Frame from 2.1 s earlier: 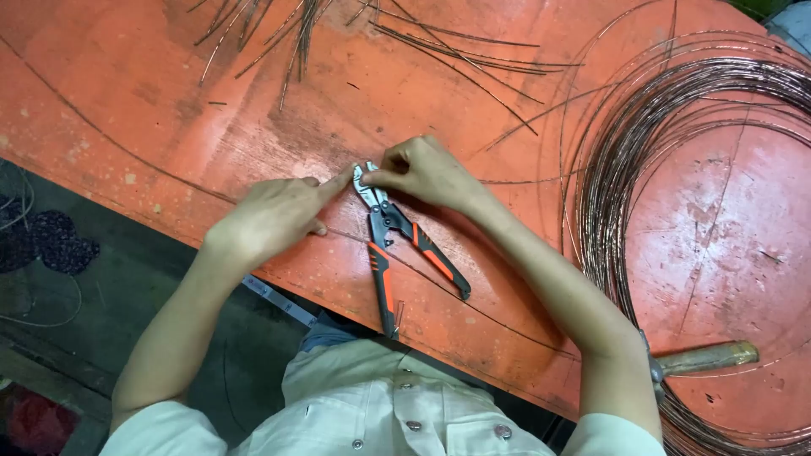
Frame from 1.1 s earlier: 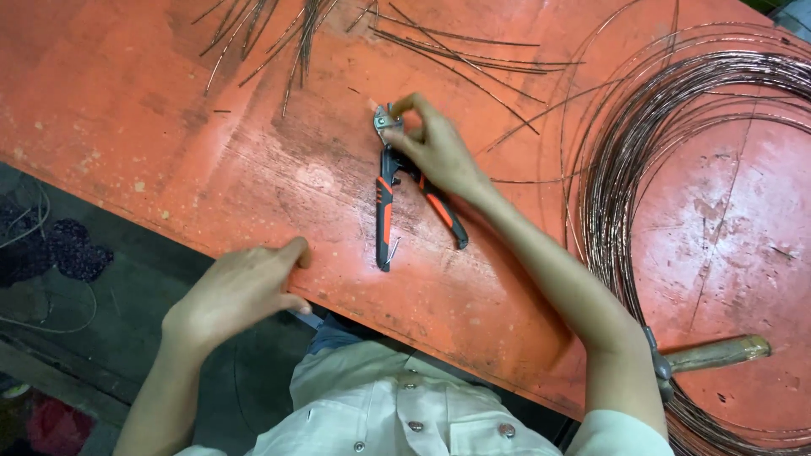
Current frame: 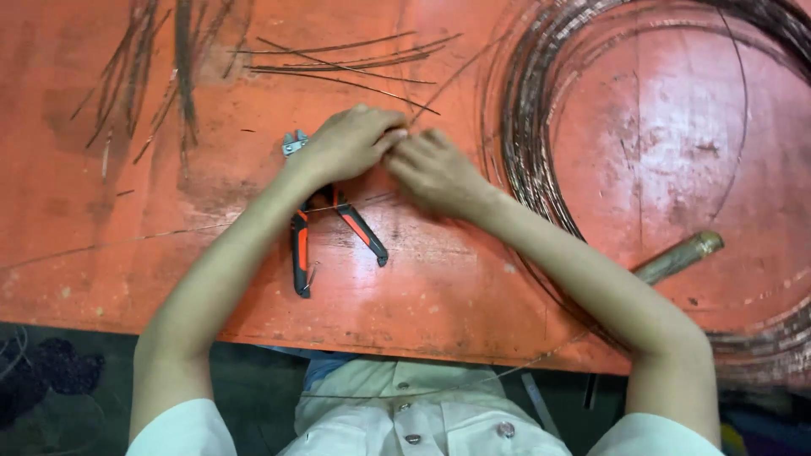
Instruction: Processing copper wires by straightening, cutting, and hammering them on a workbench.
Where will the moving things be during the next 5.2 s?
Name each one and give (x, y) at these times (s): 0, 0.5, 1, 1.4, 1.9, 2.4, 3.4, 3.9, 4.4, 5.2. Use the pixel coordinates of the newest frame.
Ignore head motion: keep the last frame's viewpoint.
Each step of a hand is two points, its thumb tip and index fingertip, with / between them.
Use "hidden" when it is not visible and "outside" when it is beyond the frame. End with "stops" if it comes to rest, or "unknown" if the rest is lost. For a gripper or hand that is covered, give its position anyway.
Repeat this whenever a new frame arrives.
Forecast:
wooden-handled hammer: (661, 266) (661, 266) (661, 266) (661, 266) (661, 266) (655, 281) (631, 108) (573, 66) (580, 69) (580, 69)
long copper wire strand: (348, 203) (410, 184) (281, 231) (284, 229) (292, 224) (292, 224) (292, 224) (292, 224) (292, 224) (283, 185)
left hand: (400, 136)/(405, 131) (434, 97)/(408, 103) (539, 105)/(495, 58) (527, 111)/(511, 57) (539, 122)/(545, 65) (563, 151)/(562, 77) (557, 151)/(554, 76) (548, 134)/(544, 83) (520, 120)/(503, 81) (436, 89)/(426, 93)
right hand: (390, 175)/(389, 164) (479, 155)/(487, 169) (531, 162)/(537, 179) (529, 167)/(535, 182) (577, 136)/(581, 163) (714, 263)/(655, 263) (621, 114)/(634, 98) (561, 69)/(567, 53) (537, 105)/(549, 71) (506, 138)/(520, 86)

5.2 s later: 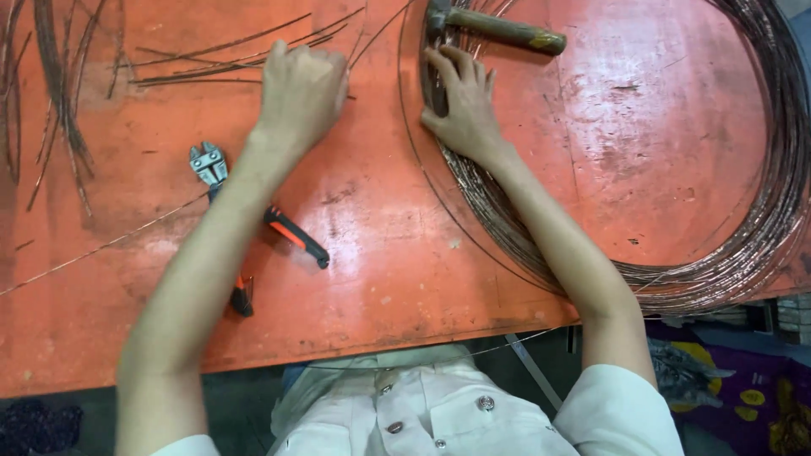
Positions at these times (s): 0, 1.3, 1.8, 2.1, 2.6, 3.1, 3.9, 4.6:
long copper wire strand: (184, 206) (111, 244) (104, 260) (105, 257) (101, 251) (113, 256) (99, 257) (75, 254)
left hand: (341, 70)/(331, 77) (266, 147)/(256, 149) (265, 146)/(259, 142) (265, 146)/(264, 142) (272, 147)/(264, 141) (268, 149)/(260, 146) (243, 142)/(235, 143) (215, 129)/(197, 143)
right hand: (426, 111)/(428, 53) (307, 107)/(302, 95) (310, 100)/(303, 89) (311, 101)/(301, 91) (320, 102)/(312, 96) (318, 98)/(310, 91) (309, 115)/(295, 106) (207, 273)/(232, 227)

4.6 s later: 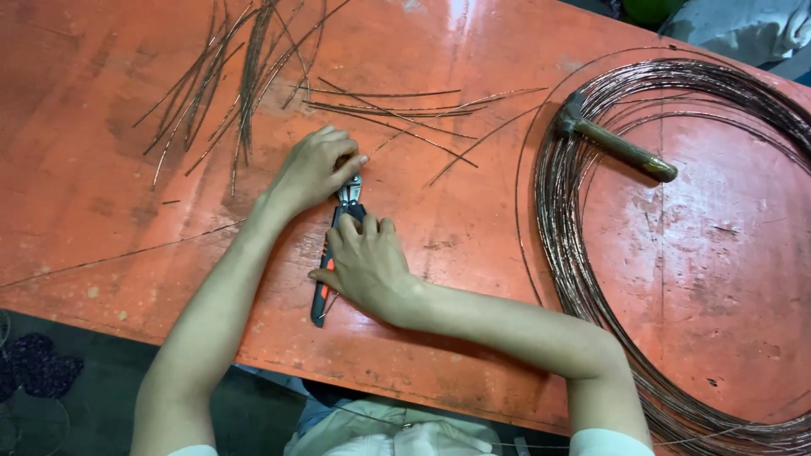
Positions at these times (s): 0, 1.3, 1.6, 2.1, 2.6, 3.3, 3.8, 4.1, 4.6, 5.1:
long copper wire strand: (228, 225) (236, 210) (236, 208) (233, 212) (238, 210) (235, 208) (361, 137) (362, 135) (343, 127) (368, 128)
left hand: (366, 159)/(345, 165) (364, 149)/(346, 149) (363, 148)/(346, 147) (363, 147)/(345, 150) (365, 149)/(347, 150) (367, 152)/(350, 154) (357, 136)/(340, 141) (352, 137)/(323, 145) (325, 133)/(306, 139) (351, 127)/(349, 125)
right hand: (310, 277)/(344, 243) (435, 178)/(434, 179) (433, 174)/(432, 174) (435, 175)/(432, 175) (433, 176)/(431, 175) (436, 180)/(424, 170) (466, 109)/(464, 101) (478, 123)/(454, 114) (447, 123)/(450, 125) (454, 135)/(456, 136)

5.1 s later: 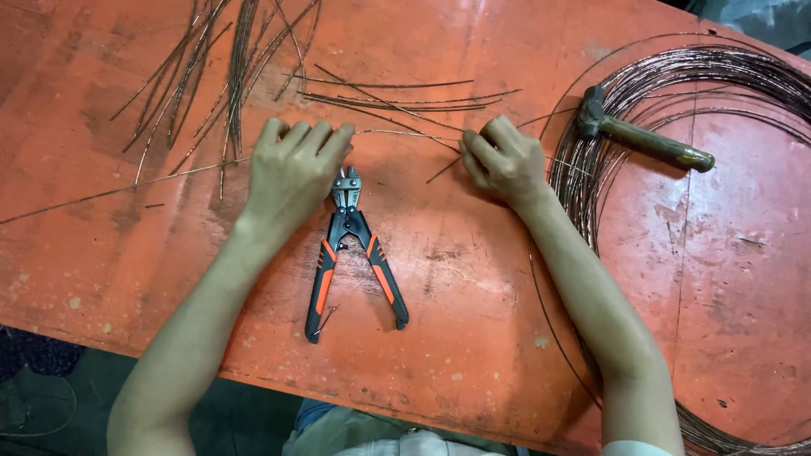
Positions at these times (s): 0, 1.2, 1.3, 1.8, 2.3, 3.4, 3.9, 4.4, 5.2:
long copper wire strand: (367, 132) (383, 167) (383, 171) (372, 144) (331, 101) (301, 81) (295, 104) (331, 116) (326, 107)
left hand: (349, 132)/(346, 129) (372, 171)/(356, 172) (374, 174)/(358, 175) (349, 142)/(334, 146) (310, 105)/(291, 111) (276, 93)/(253, 109) (292, 103)/(263, 111) (315, 112)/(292, 132) (304, 110)/(275, 122)
right hand: (465, 139)/(466, 139) (455, 162)/(470, 162) (456, 162)/(471, 162) (454, 147)/(459, 145) (469, 127)/(466, 120) (478, 128)/(465, 131) (492, 118)/(484, 111) (480, 118)/(488, 114) (497, 100)/(493, 97)

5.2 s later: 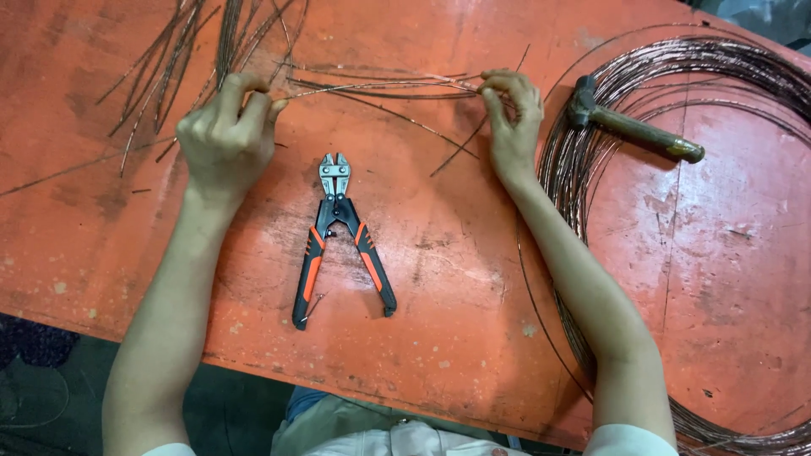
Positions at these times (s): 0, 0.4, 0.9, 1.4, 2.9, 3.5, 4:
right hand: (484, 88)/(480, 85) (474, 94)/(470, 92) (475, 92)/(471, 90) (507, 93)/(492, 97) (421, 101)/(407, 96) (416, 102)/(409, 101) (419, 99)/(415, 104)

